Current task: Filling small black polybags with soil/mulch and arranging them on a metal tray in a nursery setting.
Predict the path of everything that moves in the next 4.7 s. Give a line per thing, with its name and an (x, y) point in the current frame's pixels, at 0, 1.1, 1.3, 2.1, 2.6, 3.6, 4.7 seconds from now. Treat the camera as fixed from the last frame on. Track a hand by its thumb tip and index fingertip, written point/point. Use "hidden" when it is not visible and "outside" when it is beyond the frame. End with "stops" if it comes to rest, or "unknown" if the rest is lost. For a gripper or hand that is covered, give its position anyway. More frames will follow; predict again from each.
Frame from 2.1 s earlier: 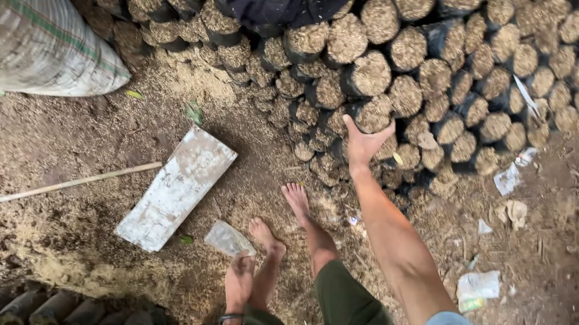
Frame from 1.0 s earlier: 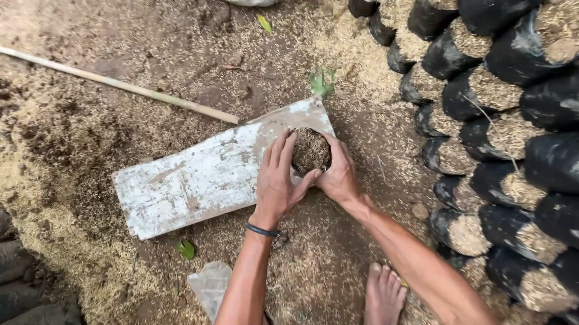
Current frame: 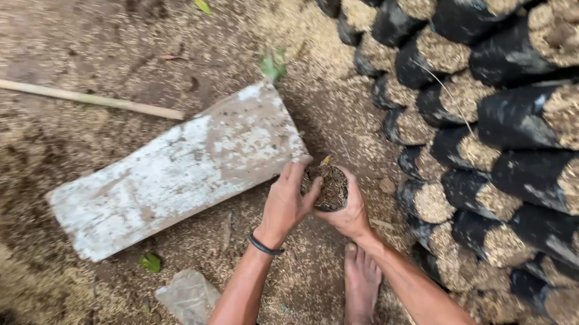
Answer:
small black polybag filled with soil: (327, 188) (343, 189) (341, 185) (355, 187) (345, 189) stops
left hand: (320, 182)/(313, 158) (326, 169)/(344, 156) (363, 191)/(339, 165) (370, 208)/(350, 164) (349, 207)/(339, 180) (342, 188)/(343, 179) (347, 196)/(348, 168)
right hand: (311, 210)/(338, 166) (370, 196)/(366, 163) (377, 171)/(351, 144) (396, 173)/(353, 161) (337, 227)/(337, 227) (361, 218)/(354, 205) (363, 197)/(352, 188)

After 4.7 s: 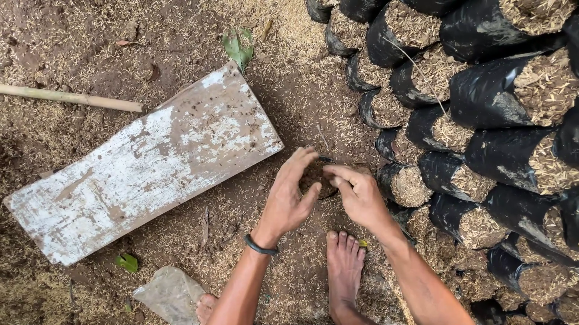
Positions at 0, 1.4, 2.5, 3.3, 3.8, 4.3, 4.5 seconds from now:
small black polybag filled with soil: (318, 178) (321, 177) (331, 177) (320, 175) stops
left hand: (318, 185)/(318, 155) (343, 200)/(309, 153) (354, 196)/(321, 153) (302, 194)/(295, 169) (296, 204)/(295, 188) (287, 200)/(278, 198) (275, 191)/(263, 195)
right hand: (336, 184)/(325, 176) (334, 175)/(330, 159) (364, 162)/(355, 152) (359, 186)/(347, 184) (337, 174)/(328, 178) (310, 237)/(304, 209) (304, 252)/(301, 227)

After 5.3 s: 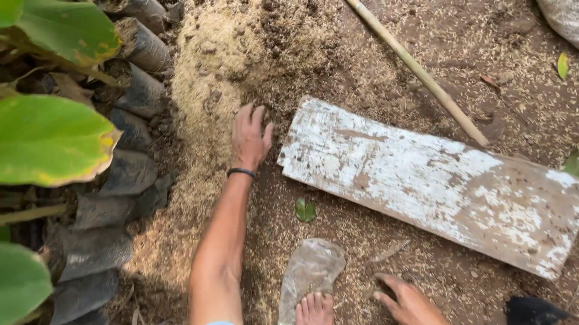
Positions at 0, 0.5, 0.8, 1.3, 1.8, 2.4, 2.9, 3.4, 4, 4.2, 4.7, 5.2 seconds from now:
small black polybag filled with soil: (538, 313) (538, 313) (538, 313) (537, 319) outside outside outside outside (564, 272) (576, 204) (566, 203) outside
left hand: (271, 122)/(263, 108) (261, 106)/(263, 116) (374, 166)/(383, 184) outside outside outside outside outside outside/(575, 257) outside outside outside/(572, 210)
right hand: (373, 296)/(373, 276) (368, 273)/(366, 259) (413, 219)/(381, 214) outside outside outside outside outside outside outside outside/(550, 313) outside

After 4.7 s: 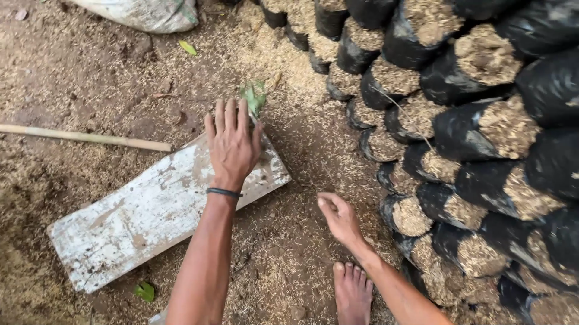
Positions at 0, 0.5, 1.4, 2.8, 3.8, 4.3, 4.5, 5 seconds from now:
small black polybag filled with soil: (554, 167) (554, 167) (333, 215) (316, 223) stops
left hand: (259, 124)/(243, 100) (262, 151)/(229, 150) (286, 222)/(307, 198) (317, 209)/(311, 232) (270, 209)/(294, 193) (295, 248)/(289, 234) (293, 259)/(279, 235) (301, 324)/(321, 319)
right hand: (321, 205)/(319, 199) (531, 267)/outside (314, 242)/(353, 212) (358, 217)/(344, 211) (352, 200)/(340, 227) (337, 204)/(323, 213) (326, 203)/(320, 206) (328, 207)/(321, 209)

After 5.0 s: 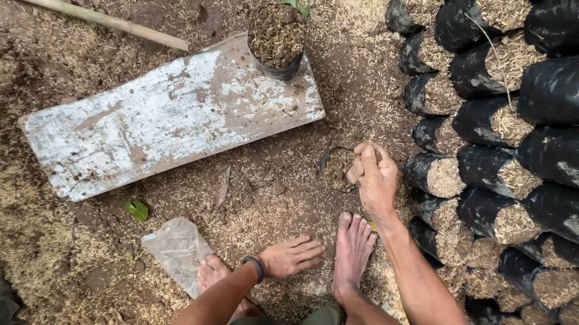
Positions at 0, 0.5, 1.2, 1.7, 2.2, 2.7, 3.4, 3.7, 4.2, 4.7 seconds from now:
small black polybag filled with soil: (338, 168) (338, 168) (330, 169) (210, 142) (189, 123) stops
left hand: (299, 263)/(321, 261) (245, 189)/(251, 198) (246, 206)/(244, 191) (230, 170)/(173, 125) (217, 137)/(152, 101) (189, 130)/(168, 96) (129, 159)/(109, 147) (18, 198)/outside (47, 157)/(27, 157) (3, 225)/(20, 217)
right hand: (367, 150)/(356, 152) (361, 157)/(353, 150) (318, 187)/(331, 148) (186, 174)/(180, 114) (196, 108)/(177, 80) (178, 121)/(207, 97) (233, 108)/(239, 140) (192, 223)/(206, 226) (189, 218)/(203, 219) (131, 207)/(140, 212)

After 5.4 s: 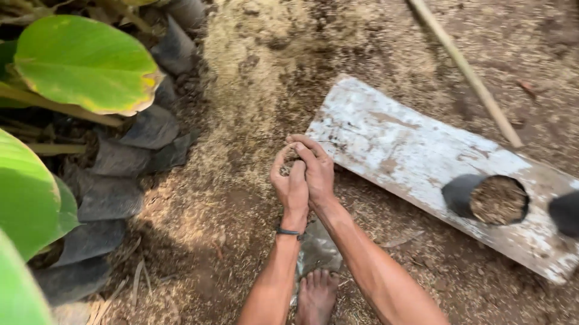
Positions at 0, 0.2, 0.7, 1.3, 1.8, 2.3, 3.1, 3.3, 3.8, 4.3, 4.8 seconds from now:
small black polybag filled with soil: (565, 215) (565, 215) (565, 215) (565, 215) (565, 215) (565, 215) (565, 215) (565, 215) (565, 215) outside outside
small black polybag filled with soil: (489, 200) (489, 200) (489, 200) (489, 200) (491, 200) (511, 205) (518, 209) (538, 220) (529, 188) (564, 186) outside
left hand: (299, 163)/(297, 160) (299, 169)/(297, 162) (337, 153)/(342, 141) (558, 223)/(568, 162) (518, 243)/(509, 166) (522, 230)/(525, 178) outside/(570, 180) (553, 233)/(535, 155) (533, 215)/(504, 158) (535, 211)/(529, 162) (563, 323)/outside
right hand: (295, 146)/(292, 136) (323, 136)/(296, 131) (365, 151)/(343, 136) (528, 197)/(501, 174) (543, 200)/(529, 183) outside/(562, 206) (516, 318)/(506, 303) (512, 322)/(503, 308) outside/(505, 315) outside outside

